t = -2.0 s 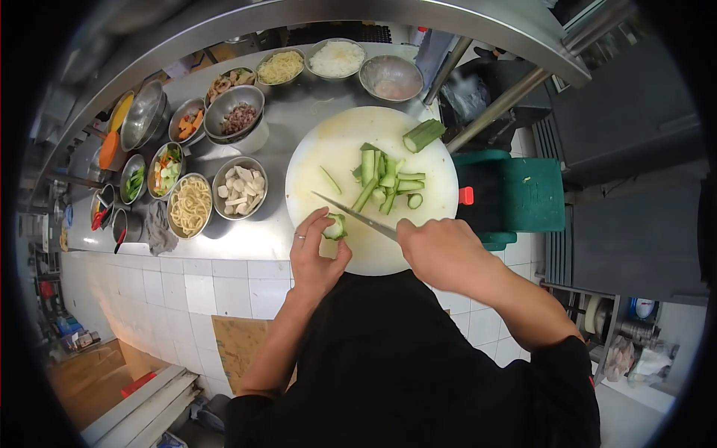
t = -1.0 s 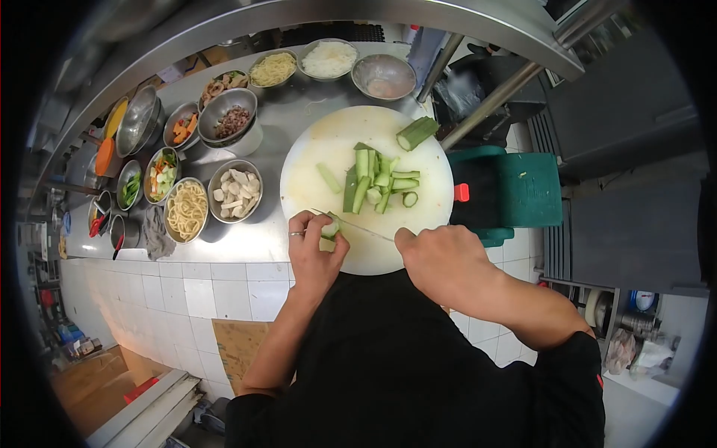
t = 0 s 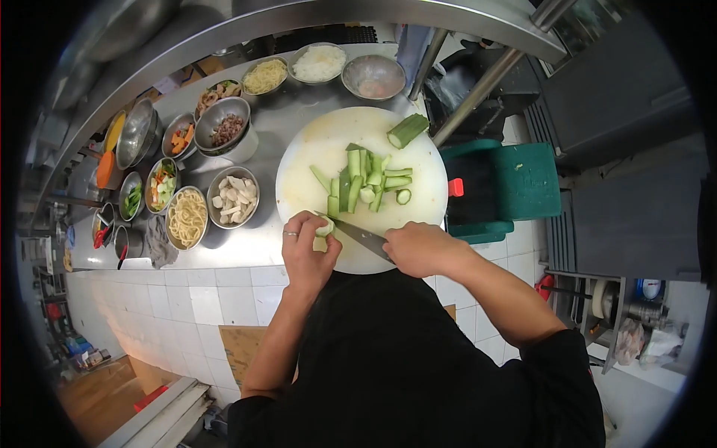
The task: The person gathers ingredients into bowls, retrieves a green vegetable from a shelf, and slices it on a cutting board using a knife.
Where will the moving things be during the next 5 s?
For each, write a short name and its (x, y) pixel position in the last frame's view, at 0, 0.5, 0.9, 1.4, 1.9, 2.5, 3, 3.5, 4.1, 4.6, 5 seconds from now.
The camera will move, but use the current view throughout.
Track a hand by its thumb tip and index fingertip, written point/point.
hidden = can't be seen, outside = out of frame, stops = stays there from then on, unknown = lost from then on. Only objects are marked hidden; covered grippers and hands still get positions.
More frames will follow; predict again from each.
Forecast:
large kitchen knife: (365, 239) (370, 235) (371, 231) (358, 241) (355, 240) (363, 237) (350, 242) (353, 255) (381, 257) (406, 243) (443, 237)
green gourd piece: (323, 232) (323, 235) (318, 236) (314, 239) (309, 241) (319, 230) (319, 233) (322, 231) (324, 233) (313, 216) (289, 192)
left hand: (327, 235)/(322, 222) (331, 234)/(324, 222) (325, 240)/(320, 226) (322, 237)/(315, 224) (314, 241)/(308, 229) (314, 247)/(306, 234) (315, 247)/(306, 235) (313, 250)/(304, 240) (324, 240)/(311, 219) (322, 214)/(315, 200) (341, 195)/(341, 181)
right hand: (401, 248)/(403, 248) (415, 259)/(416, 252) (413, 254)/(415, 251) (396, 259)/(399, 257) (403, 265)/(405, 258) (407, 264)/(403, 253) (396, 266)/(393, 258) (396, 276)/(395, 270) (422, 277)/(431, 273) (439, 266)/(447, 263) (467, 254)/(473, 265)

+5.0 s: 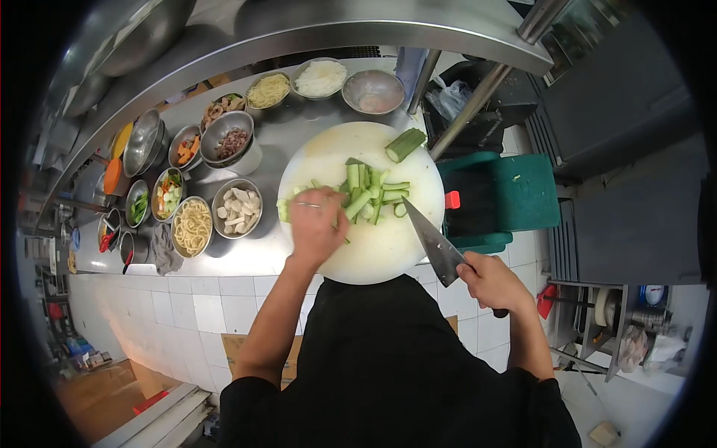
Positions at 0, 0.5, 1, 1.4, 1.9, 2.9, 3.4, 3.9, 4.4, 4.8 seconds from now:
large kitchen knife: (437, 249) (437, 250) (442, 238) (394, 234) (513, 218) (502, 223) (464, 246) (419, 245) (505, 222) (386, 252)
green gourd piece: (406, 144) (406, 144) (406, 144) (406, 144) (406, 144) (406, 144) (406, 144) (406, 144) (414, 139) (340, 174)
bunch of green gourd peels: (369, 192) (369, 192) (365, 191) (375, 191) (494, 178) hidden hidden hidden hidden hidden
left hand: (340, 208)/(340, 195) (367, 221)/(370, 213) (359, 204)/(338, 179) (403, 197)/(377, 172) (518, 183)/(512, 164) (392, 181)/(382, 174) (357, 212)/(348, 197) (405, 207)/(401, 190) (414, 153)/(418, 129) (362, 186)/(344, 161)
right hand: (460, 265)/(467, 275) (459, 270)/(466, 281) (458, 255)/(455, 264) (401, 232)/(400, 239) (516, 230)/(517, 237) (513, 244)/(509, 253) (482, 264)/(477, 273) (437, 253)/(434, 263) (517, 250)/(519, 258) (410, 255)/(419, 267)

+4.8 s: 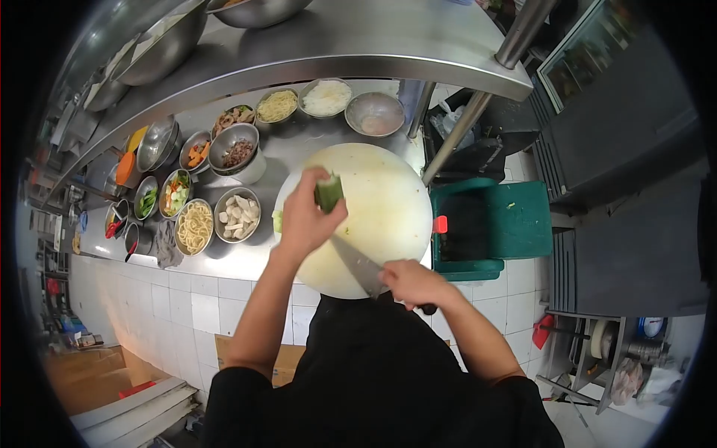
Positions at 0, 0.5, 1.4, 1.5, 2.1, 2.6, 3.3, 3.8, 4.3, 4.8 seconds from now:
large kitchen knife: (365, 270) (384, 256) (373, 250) (369, 256) (375, 264) (377, 262) (377, 265) (373, 264) (368, 263) (363, 258)
green gourd piece: (328, 193) (342, 255) (339, 249) (339, 250) (339, 252) (340, 254) (339, 253) (334, 254) (331, 256) (324, 257)
left hand: (345, 205)/(330, 181) (349, 261)/(342, 250) (343, 258)/(338, 246) (345, 256)/(340, 246) (342, 256)/(339, 245) (346, 254)/(342, 243) (343, 258)/(341, 246) (336, 260)/(335, 248) (337, 258)/(332, 247) (330, 259)/(325, 247)
right hand: (387, 275)/(397, 287) (419, 282)/(421, 278) (409, 279)/(414, 273) (413, 286)/(416, 278) (407, 279)/(408, 278) (420, 296)/(421, 291) (421, 298)/(422, 290) (398, 278)/(402, 280) (409, 294)/(410, 289) (405, 288)/(407, 283)

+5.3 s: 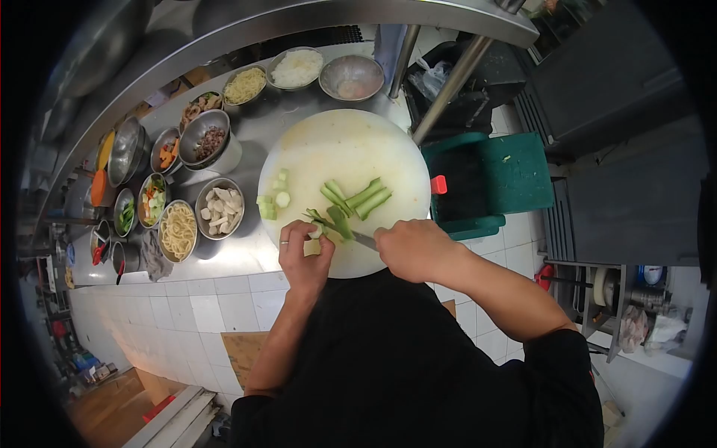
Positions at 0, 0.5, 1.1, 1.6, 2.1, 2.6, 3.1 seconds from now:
large kitchen knife: (361, 239) (365, 227) (382, 223) (373, 238) (356, 248) (365, 258) (409, 206)
green gourd piece: (314, 237) (319, 237) (322, 229) (325, 230) (322, 236) (319, 237) (284, 201)
left hand: (321, 237)/(314, 228) (324, 237)/(320, 226) (319, 243)/(309, 229) (321, 244)/(315, 232) (320, 246)/(312, 239) (320, 248)/(311, 236) (328, 217)/(320, 197)
right hand: (394, 250)/(396, 246) (419, 252)/(420, 247) (414, 247)/(417, 242) (416, 262)/(414, 254) (402, 272)/(401, 265) (413, 277)/(417, 273) (437, 225)/(445, 226)

